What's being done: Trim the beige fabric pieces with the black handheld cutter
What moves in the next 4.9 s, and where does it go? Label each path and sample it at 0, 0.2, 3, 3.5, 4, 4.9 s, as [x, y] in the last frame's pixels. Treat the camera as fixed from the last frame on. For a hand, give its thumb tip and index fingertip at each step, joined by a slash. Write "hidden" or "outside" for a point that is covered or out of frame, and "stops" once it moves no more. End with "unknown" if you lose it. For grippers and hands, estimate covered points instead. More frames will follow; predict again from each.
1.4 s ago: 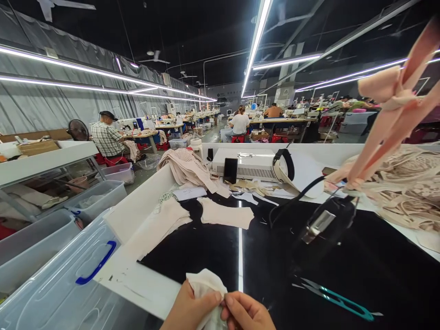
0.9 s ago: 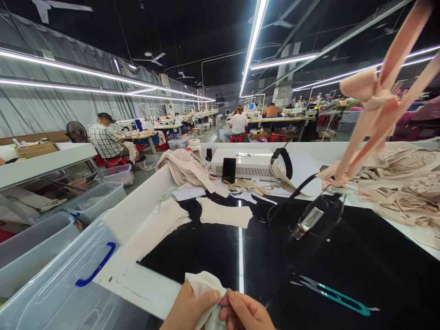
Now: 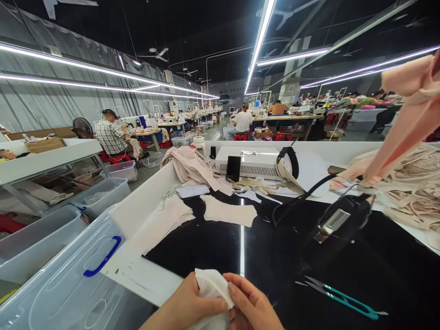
pale beige fabric piece: [213, 293] [214, 295] [206, 301] [204, 303] [208, 307] [210, 269]
left hand: [232, 304]/[232, 304] [233, 302]/[236, 306] [203, 254]/[190, 283] [204, 263]/[193, 280] [222, 285]/[206, 294] [230, 268]/[233, 269]

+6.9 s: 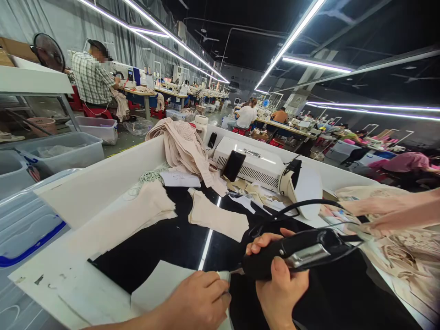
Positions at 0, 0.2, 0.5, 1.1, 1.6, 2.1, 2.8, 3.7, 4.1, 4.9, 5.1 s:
pale beige fabric piece: [173, 289] [173, 289] [172, 289] [171, 289] [170, 289] [171, 289] [171, 289] [179, 281] stops
black handheld cutter: [294, 255] [295, 255] [295, 252] [296, 253] [296, 256] [291, 254] [287, 255] outside outside stops
left hand: [228, 301]/[227, 298] [225, 300]/[227, 298] [226, 300]/[227, 294] [228, 306]/[226, 290] [227, 304]/[226, 289] [226, 302]/[227, 289] [226, 301]/[227, 287] [234, 322]/[240, 317] [230, 316]/[227, 325] [230, 319]/[226, 329] [231, 320]/outside
right hand: [275, 249]/[283, 234] [274, 249]/[280, 234] [274, 249]/[281, 232] [277, 247]/[284, 232] [274, 250]/[280, 235] [269, 246]/[277, 234] [264, 248]/[272, 235] [327, 320]/[329, 296] [308, 325]/[317, 300] [308, 322]/[315, 297] [310, 321]/[317, 296]

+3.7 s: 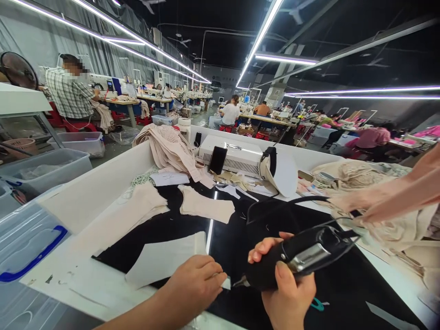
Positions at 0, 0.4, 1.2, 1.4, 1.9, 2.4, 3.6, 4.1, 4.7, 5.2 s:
pale beige fabric piece: [175, 261] [175, 262] [176, 262] [175, 262] [175, 265] [175, 263] [177, 264] [177, 264] [177, 266] [179, 269]
black handheld cutter: [300, 257] [292, 263] [291, 263] [291, 262] [290, 261] [297, 264] [297, 272] [297, 273] [297, 270] [284, 264]
left hand: [223, 283]/[228, 279] [222, 282]/[220, 289] [221, 281]/[219, 292] [221, 282]/[218, 293] [221, 284]/[217, 296] [223, 285]/[220, 294] [210, 297]/[212, 301] [209, 300]/[213, 300] [211, 305]/[217, 300] [214, 303]/[223, 302]
right hand: [276, 253]/[280, 240] [267, 262]/[274, 245] [267, 260]/[274, 244] [268, 259]/[274, 243] [268, 255]/[275, 241] [270, 263]/[277, 245] [269, 266]/[279, 249] [268, 268]/[279, 251] [270, 264]/[282, 249] [258, 258]/[269, 244]

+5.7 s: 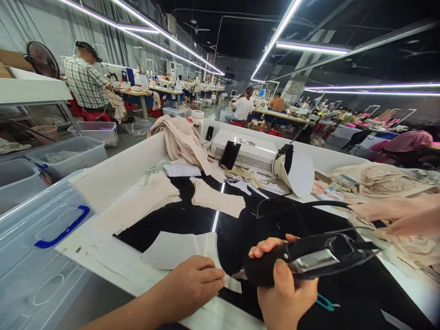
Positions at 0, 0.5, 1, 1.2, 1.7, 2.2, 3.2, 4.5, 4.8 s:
pale beige fabric piece: [188, 251] [189, 252] [186, 250] [187, 250] [187, 251] [187, 251] [187, 251] [193, 261] [194, 262]
black handheld cutter: [305, 259] [295, 257] [304, 261] [305, 262] [312, 267] [295, 266] [311, 275] [286, 228] [278, 227]
left hand: [220, 285]/[227, 284] [222, 285]/[229, 283] [217, 281]/[225, 282] [218, 283]/[225, 283] [218, 283]/[224, 282] [218, 283]/[224, 283] [216, 282]/[224, 282] [211, 266]/[231, 259] [215, 269]/[231, 259]
right hand: [275, 251]/[288, 239] [269, 250]/[282, 239] [276, 250]/[289, 240] [277, 252]/[290, 242] [281, 256]/[292, 245] [271, 258]/[281, 245] [280, 263]/[294, 251] [264, 226]/[267, 225] [259, 227]/[264, 220]

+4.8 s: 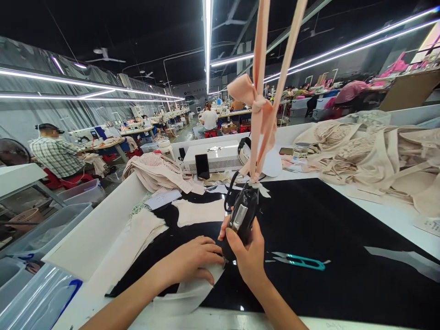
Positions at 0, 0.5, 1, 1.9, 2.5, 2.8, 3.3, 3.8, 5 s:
pale beige fabric piece: [194, 288] [194, 288] [194, 290] [195, 294] [194, 294] [193, 296] [197, 293] [197, 287] [193, 302]
black handheld cutter: [241, 218] [243, 221] [240, 224] [239, 230] [242, 231] [238, 236] [246, 232] [243, 228] hidden
left hand: [217, 286]/[228, 268] [219, 281]/[231, 271] [217, 289]/[229, 268] [218, 289]/[231, 267] [217, 291]/[230, 272] [217, 295]/[229, 272] [208, 281]/[216, 262] [193, 277]/[203, 277] [202, 273]/[205, 263]
right hand: [225, 226]/[231, 217] [227, 228]/[232, 221] [224, 232]/[229, 227] [222, 240]/[226, 228] [223, 240]/[227, 229] [219, 245]/[224, 229] [225, 241]/[231, 228] [226, 235]/[232, 221] unknown

